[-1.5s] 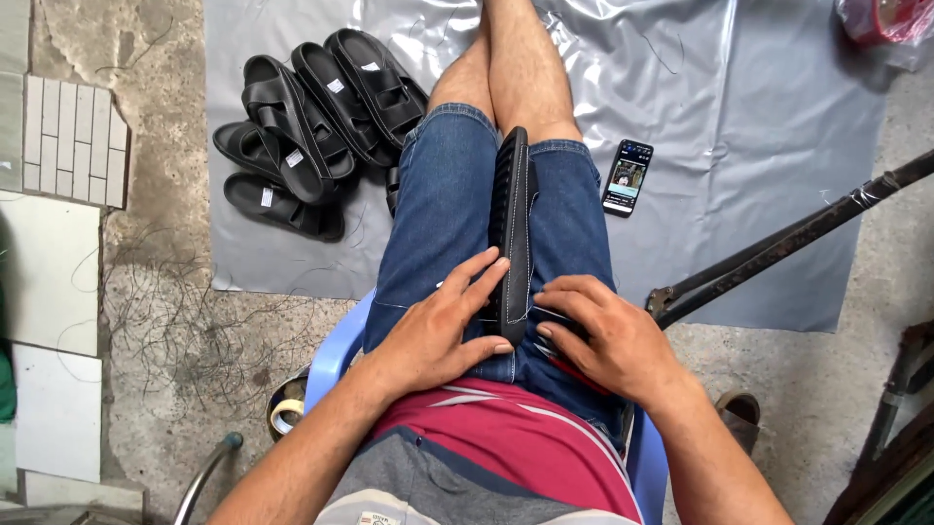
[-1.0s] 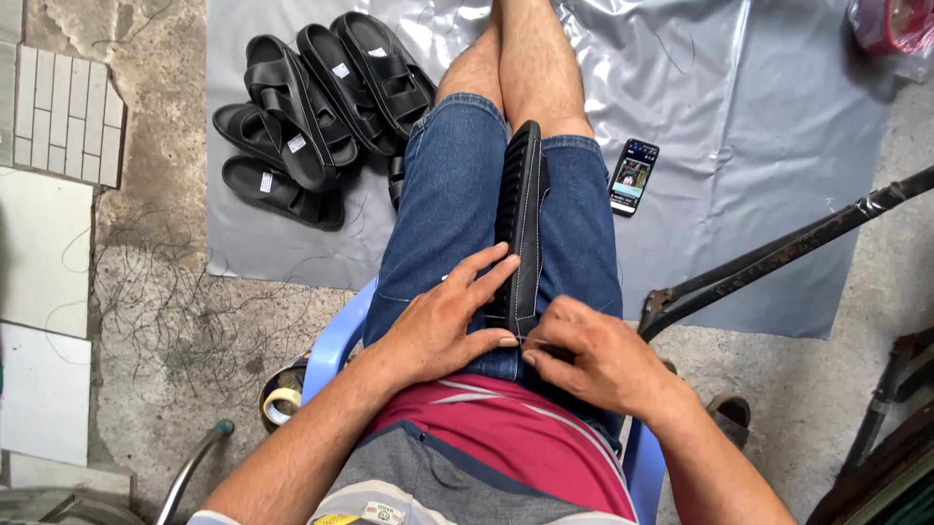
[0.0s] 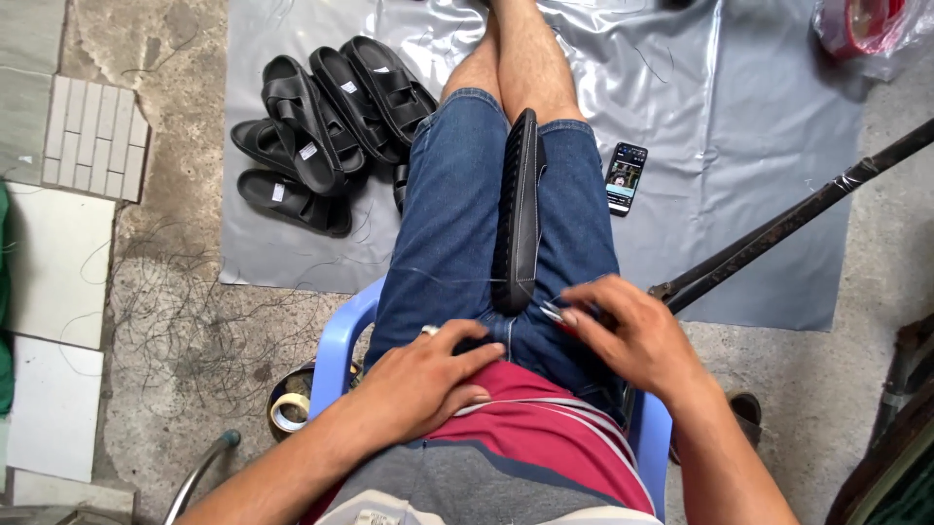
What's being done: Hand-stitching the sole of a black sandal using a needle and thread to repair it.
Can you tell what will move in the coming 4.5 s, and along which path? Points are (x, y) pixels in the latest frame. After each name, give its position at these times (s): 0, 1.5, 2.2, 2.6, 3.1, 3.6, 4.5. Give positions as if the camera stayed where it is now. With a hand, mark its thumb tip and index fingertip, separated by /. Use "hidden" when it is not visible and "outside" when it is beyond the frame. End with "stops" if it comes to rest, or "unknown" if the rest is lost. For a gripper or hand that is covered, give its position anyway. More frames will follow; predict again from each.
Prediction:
red thread snips: (566, 318) (581, 325) (572, 329) hidden hidden hidden (598, 360)
left hand: (485, 387)/(502, 353) (492, 384)/(506, 355) (474, 379)/(493, 356) (445, 353)/(454, 351) (439, 341)/(451, 338) (499, 361)/(504, 350) (526, 348)/(518, 349)
right hand: (568, 317)/(563, 300) (522, 384)/(515, 353) (565, 342)/(562, 314) (544, 363)/(540, 343) (559, 366)/(549, 351) (570, 386)/(552, 363) (601, 381)/(593, 364)

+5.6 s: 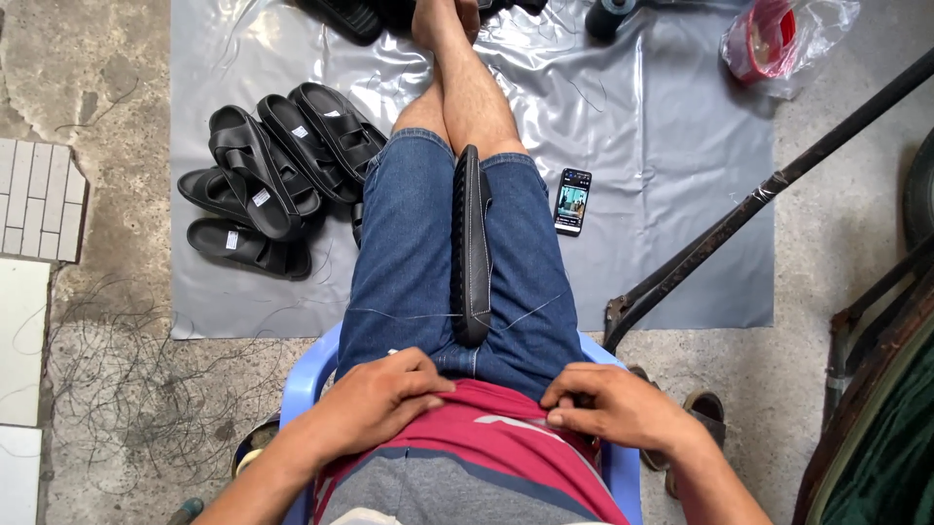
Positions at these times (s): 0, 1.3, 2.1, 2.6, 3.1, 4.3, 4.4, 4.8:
thin sewing thread: (420, 316) (490, 333) (451, 318) (451, 318) (451, 318) hidden hidden hidden
left hand: (440, 398)/(453, 388) (481, 343)/(482, 291) (465, 336)/(473, 275) (465, 336)/(460, 268) (466, 335)/(460, 268) (480, 335)/(474, 270) stops
right hand: (547, 412)/(546, 404) (513, 350)/(504, 335) (614, 278)/(601, 253) (518, 320)/(489, 315) (513, 318)/(487, 314) (514, 324)/(490, 315) (509, 323)/(489, 315) (498, 319)/(488, 310)

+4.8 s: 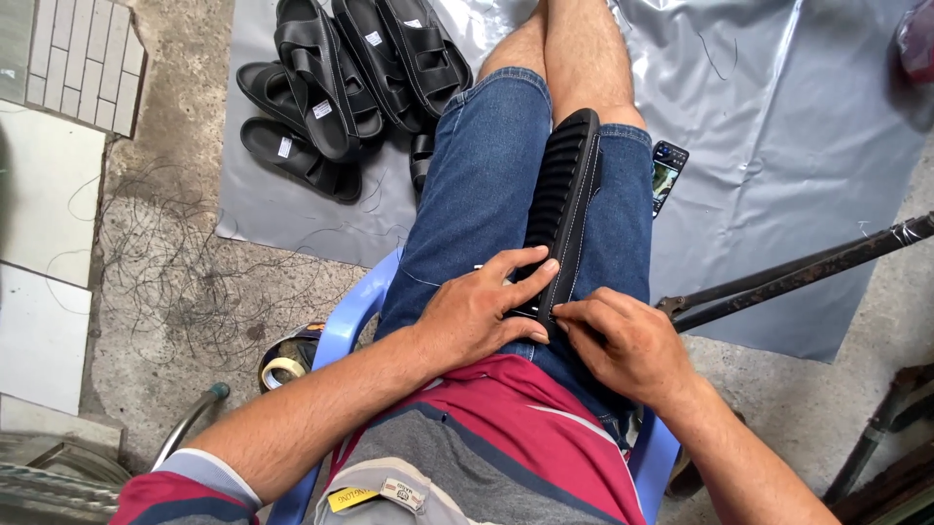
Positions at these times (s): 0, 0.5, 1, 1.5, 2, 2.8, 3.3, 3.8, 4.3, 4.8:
stitching awl needle: (556, 316) (559, 319) (563, 321) (565, 316) (610, 319) (569, 328) (562, 328) (583, 347) outside (589, 344)
thin sewing thread: hidden (517, 315) (536, 314) (533, 313) (573, 326) (561, 326) (555, 327) (553, 328) (687, 322) (555, 332)
left hand: (545, 339)/(557, 265) (497, 320)/(505, 308) (526, 328)/(536, 317) (515, 319)/(555, 279) (538, 336)/(561, 287) (541, 339)/(554, 335) (527, 345)/(546, 346) stops
right hand: (566, 323)/(559, 311) (569, 329)/(556, 309) (570, 332)/(555, 290) (569, 336)/(557, 288) (622, 345)/(607, 283) (575, 329)/(574, 329) (563, 338)/(567, 329) (553, 356)/(548, 354) outside (574, 346)/(570, 334)

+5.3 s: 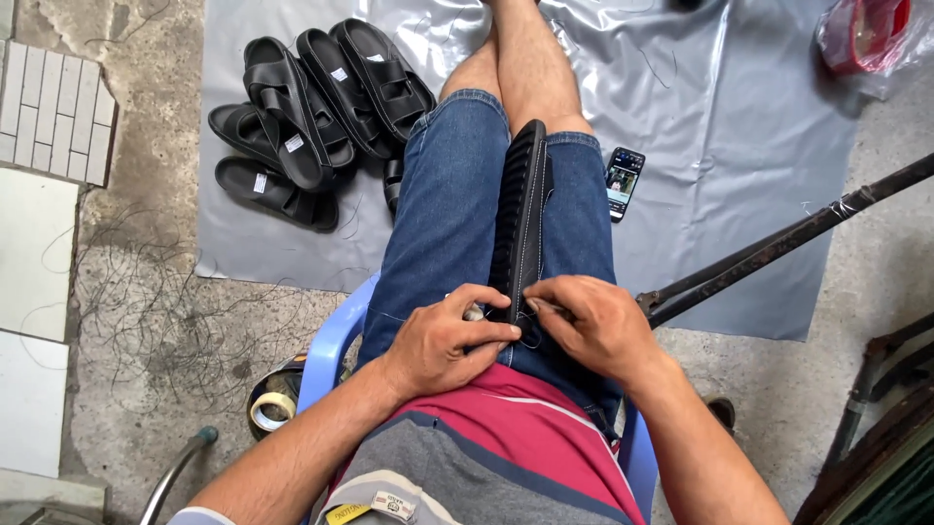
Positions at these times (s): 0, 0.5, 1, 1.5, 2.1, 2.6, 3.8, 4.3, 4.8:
stitching awl needle: (552, 306) (560, 301) (559, 299) (564, 305) (575, 338) (535, 308) (534, 308) (536, 302) (525, 293)
thin sewing thread: (530, 330) (502, 310) (523, 304) (524, 306) (503, 313) (408, 274) (408, 274) (408, 274) (497, 316)
left hand: (499, 339)/(515, 335) (478, 319)/(491, 304) (497, 380)/(505, 389) (504, 338)/(507, 290) (406, 288)/(424, 297) (508, 326)/(514, 252) (520, 324)/(524, 255) (529, 325)/(531, 252) (464, 335)/(466, 332)
right hand: (535, 303)/(527, 296) (533, 292)/(530, 286) (534, 292)/(531, 284) (538, 295)/(531, 286) (561, 343)/(550, 322) (560, 317)/(533, 302) (556, 313)/(534, 299) (546, 308)/(539, 296) (552, 305)/(531, 299)

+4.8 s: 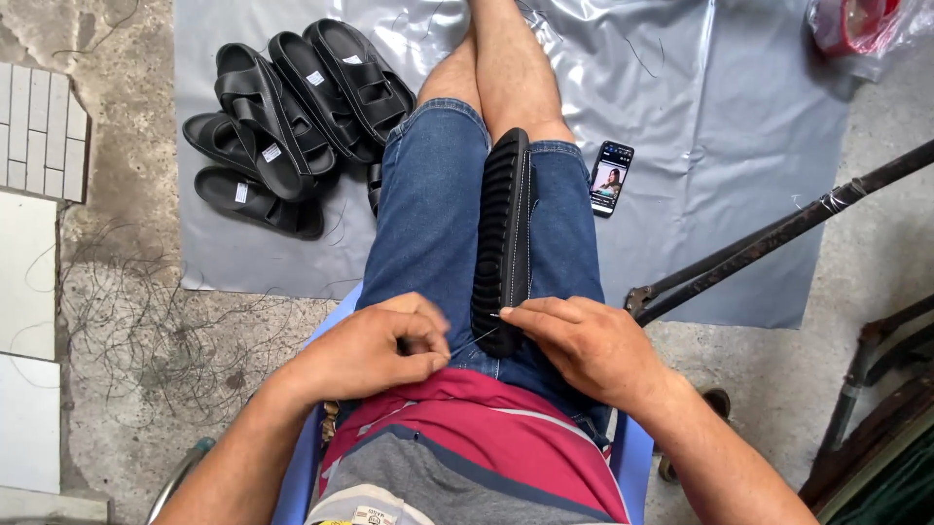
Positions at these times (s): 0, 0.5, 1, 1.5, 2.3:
stitching awl needle: (502, 315) (501, 318) (554, 309) (563, 318) (532, 337)
thin sewing thread: (473, 341) (488, 317) (515, 319) (527, 316) (514, 344)
left hand: (441, 361)/(444, 356) (474, 328)/(475, 290) (473, 326)/(510, 289) (515, 331)/(519, 317) (497, 363)/(502, 357)
right hand: (529, 327)/(508, 321) (523, 334)/(504, 317) (579, 337)/(538, 300) (570, 340)/(548, 290) (525, 346)/(533, 340)

